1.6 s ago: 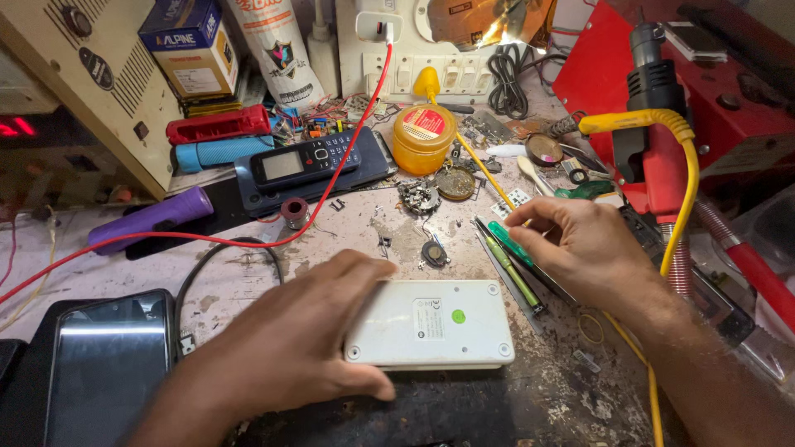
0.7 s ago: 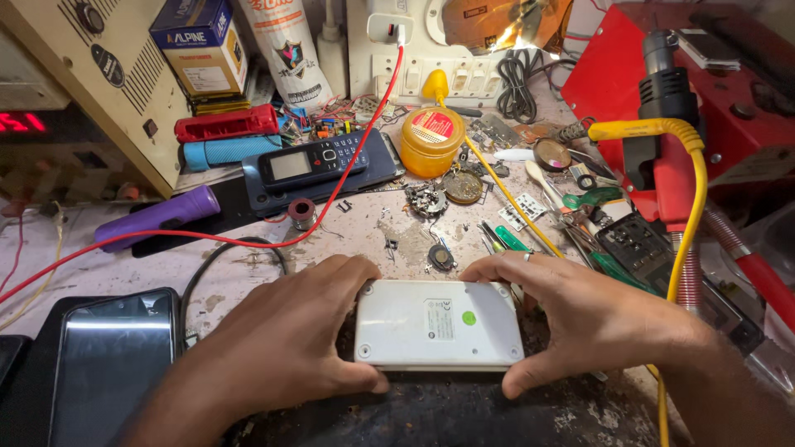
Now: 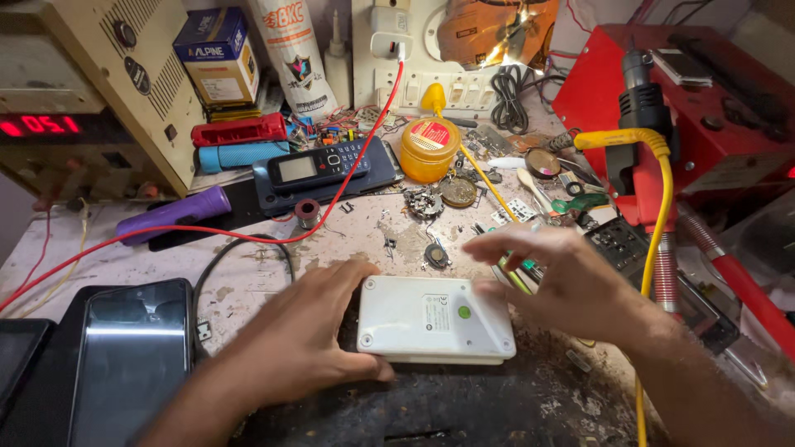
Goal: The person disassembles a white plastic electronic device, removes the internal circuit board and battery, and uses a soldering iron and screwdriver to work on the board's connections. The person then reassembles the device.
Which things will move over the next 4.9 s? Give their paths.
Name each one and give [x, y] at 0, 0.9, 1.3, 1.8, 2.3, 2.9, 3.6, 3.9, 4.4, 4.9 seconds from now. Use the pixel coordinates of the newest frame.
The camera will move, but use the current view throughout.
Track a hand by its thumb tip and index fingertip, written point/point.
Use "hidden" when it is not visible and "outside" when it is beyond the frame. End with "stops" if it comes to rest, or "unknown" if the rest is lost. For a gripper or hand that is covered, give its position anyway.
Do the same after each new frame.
white device back cover with circuit board and batteries: [436, 318] [443, 320] [429, 323] [423, 319] [438, 323] [459, 322] [491, 291] [496, 281] [496, 283] [478, 283]
white hinged plastic device body: [437, 360] [446, 363] [440, 365] [431, 367] [423, 370] [459, 365] [507, 351] [517, 348] [531, 346] [476, 334]
left hand: [391, 382]/[376, 276] [399, 377]/[345, 242] [397, 379]/[334, 243] [395, 383]/[331, 238] [400, 388]/[347, 244] [458, 388]/[436, 257] [486, 346]/[467, 250] [510, 346]/[478, 240] [512, 347]/[478, 239] [436, 341]/[443, 237]
right hand: [483, 293]/[469, 249] [492, 260]/[530, 185] [412, 388]/[408, 314] [403, 376]/[420, 311] [449, 382]/[424, 269] [506, 378]/[496, 265] [524, 352]/[505, 233] [541, 331]/[503, 230] [527, 336]/[507, 228] [521, 333]/[509, 238]

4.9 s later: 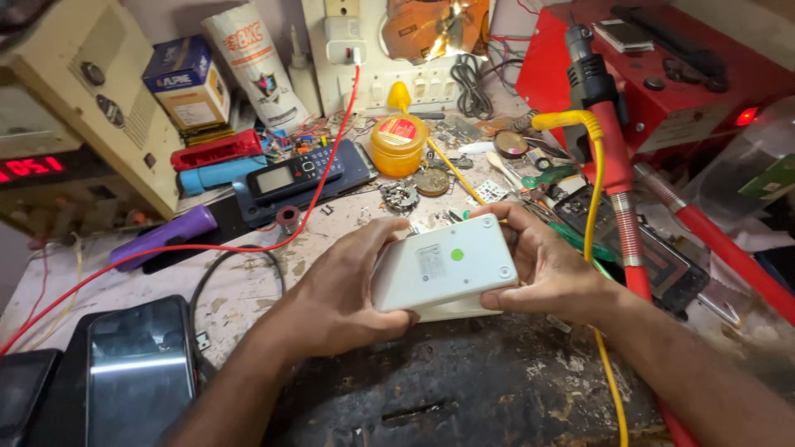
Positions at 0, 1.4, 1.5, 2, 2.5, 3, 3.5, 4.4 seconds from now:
white device back cover with circuit board and batteries: [443, 263] [448, 274] [446, 278] [452, 265] [456, 265] [462, 264] [466, 272] [459, 283]
white hinged plastic device body: [447, 310] [399, 266] [406, 265] [416, 268] [421, 270] [419, 273] [418, 279] [420, 282]
left hand: [409, 320]/[406, 225] [449, 299]/[421, 190] [451, 295]/[417, 192] [465, 312]/[427, 205] [465, 334]/[435, 210] [464, 335]/[431, 216] [457, 340]/[432, 222] [462, 332]/[408, 201]
right hand: [488, 304]/[470, 219] [420, 344]/[464, 249] [407, 345]/[460, 252] [413, 352]/[454, 246] [464, 328]/[464, 206] [465, 315]/[459, 214] [470, 320]/[462, 217] [443, 343]/[451, 237]

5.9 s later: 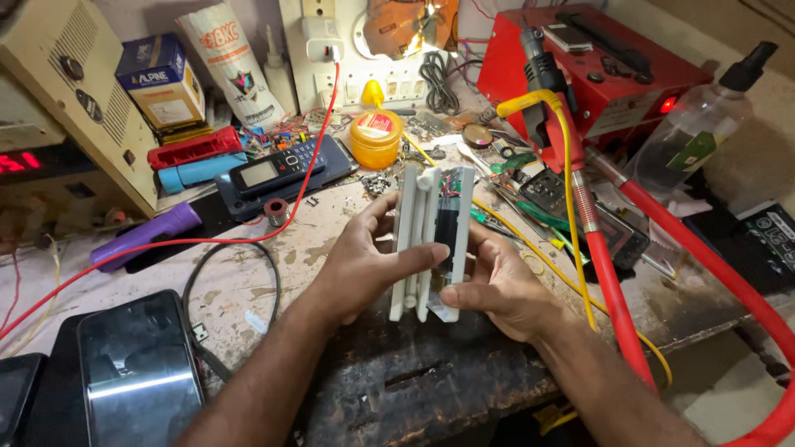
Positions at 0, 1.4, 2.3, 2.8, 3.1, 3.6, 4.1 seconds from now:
white device back cover with circuit board and batteries: [453, 242] [457, 269] [449, 276] [448, 277] [451, 277] [461, 282] [461, 281]
white hinged plastic device body: [412, 242] [349, 250] [331, 257] [334, 260] [339, 251] [339, 273] [287, 273]
left hand: [437, 255]/[423, 199] [348, 219]/[357, 234] [316, 228]/[321, 212] [356, 246]/[329, 208] [352, 289]/[333, 210] [323, 315]/[352, 226] [383, 307]/[391, 249]
right hand: [450, 294]/[428, 224] [471, 276]/[443, 241] [471, 270]/[446, 248] [464, 320]/[456, 240] [478, 315]/[459, 233] [494, 305]/[457, 224] [470, 312]/[460, 232]

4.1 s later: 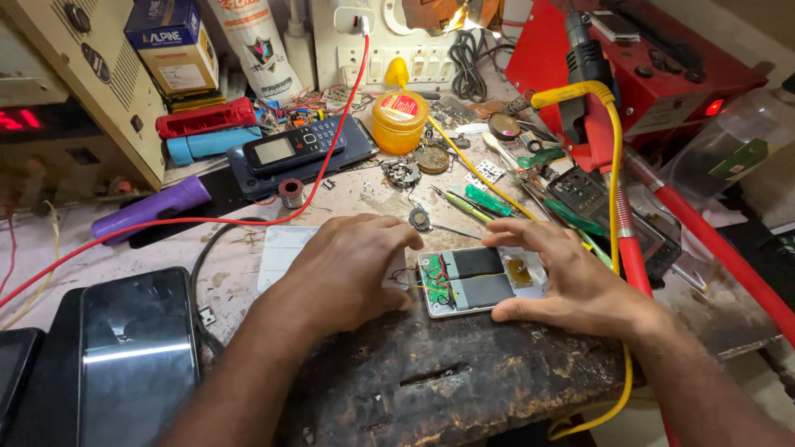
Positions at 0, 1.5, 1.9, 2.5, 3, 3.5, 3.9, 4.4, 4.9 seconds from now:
white hinged plastic device body: [304, 261] [296, 276] stops
yellow soldering iron: [555, 94] [555, 94] [548, 95] [637, 98] [544, 113] [532, 115] [527, 118] [568, 151] [553, 189]
left hand: [406, 306]/[418, 244] [406, 267]/[406, 268] [412, 256]/[414, 246] [402, 254]/[401, 255] [395, 260]/[412, 259] [402, 266]/[391, 261] [401, 282]/[392, 264] [397, 281]/[385, 269] [404, 276]/[390, 269]
right hand: [497, 316]/[490, 230] [518, 135]/[548, 122] [526, 94]/[540, 81] [657, 65]/[622, 109] [517, 105]/[513, 116] [505, 113]/[508, 122] [504, 115]/[507, 126] [558, 140]/[549, 152] [536, 190]/[529, 201]

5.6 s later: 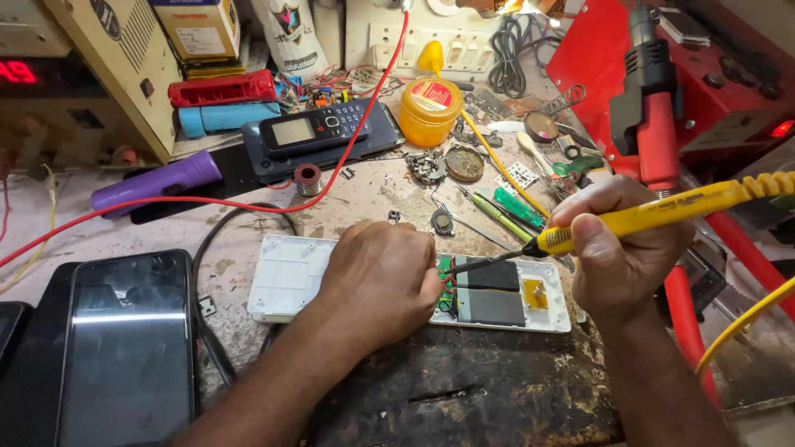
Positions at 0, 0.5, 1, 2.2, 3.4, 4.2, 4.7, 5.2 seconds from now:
yellow soldering iron: [627, 221] [623, 224] [615, 218] [660, 193] [677, 191] [682, 193] stops
left hand: [429, 272]/[417, 276] [430, 268]/[418, 273] [432, 265]/[421, 271] [433, 235]/[419, 247] [449, 267]/[461, 260] [423, 197]/[435, 212] [439, 206]/[430, 229] [444, 250]/[440, 243]
right hand: [585, 217]/[570, 226] [582, 220]/[569, 228] [575, 218]/[566, 229] [638, 184]/[614, 203] [659, 182]/[629, 203] [672, 179]/[642, 200] [673, 178]/[647, 192] [676, 179]/[647, 194]

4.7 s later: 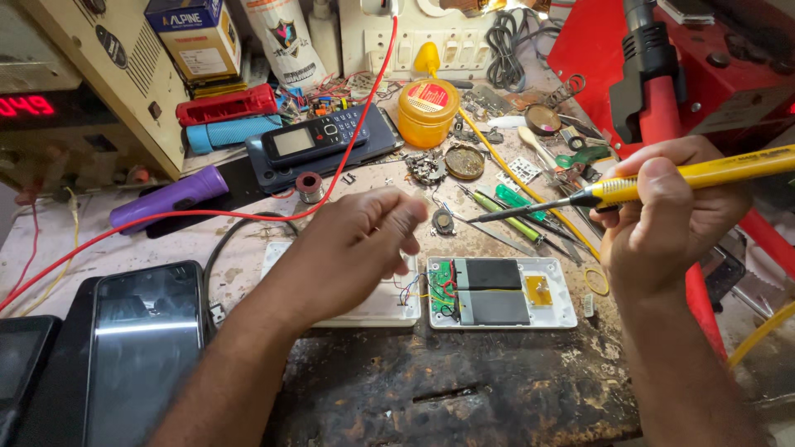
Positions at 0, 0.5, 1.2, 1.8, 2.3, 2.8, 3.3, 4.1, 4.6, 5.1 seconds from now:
yellow soldering iron: [667, 180] [670, 181] [669, 191] [637, 220] [610, 238] [608, 239] [618, 233] [614, 241] [610, 256] [604, 254]
left hand: [423, 207]/[420, 230] [433, 250]/[431, 243] [430, 263]/[425, 267] [428, 290]/[436, 279] [424, 288]/[423, 286] [429, 290]/[415, 286] [424, 323]/[418, 298] [433, 320]/[422, 311] [423, 289]/[425, 284] [425, 300]/[414, 293]
right hand: [657, 166]/[633, 182] [659, 167]/[633, 184] [655, 179]/[627, 196] [613, 216]/[595, 220] [574, 234]/[570, 235] [572, 240]/[563, 240] [587, 230]/[579, 229] [578, 240]/[569, 240] [569, 251]/[559, 253] [567, 250]/[559, 248]

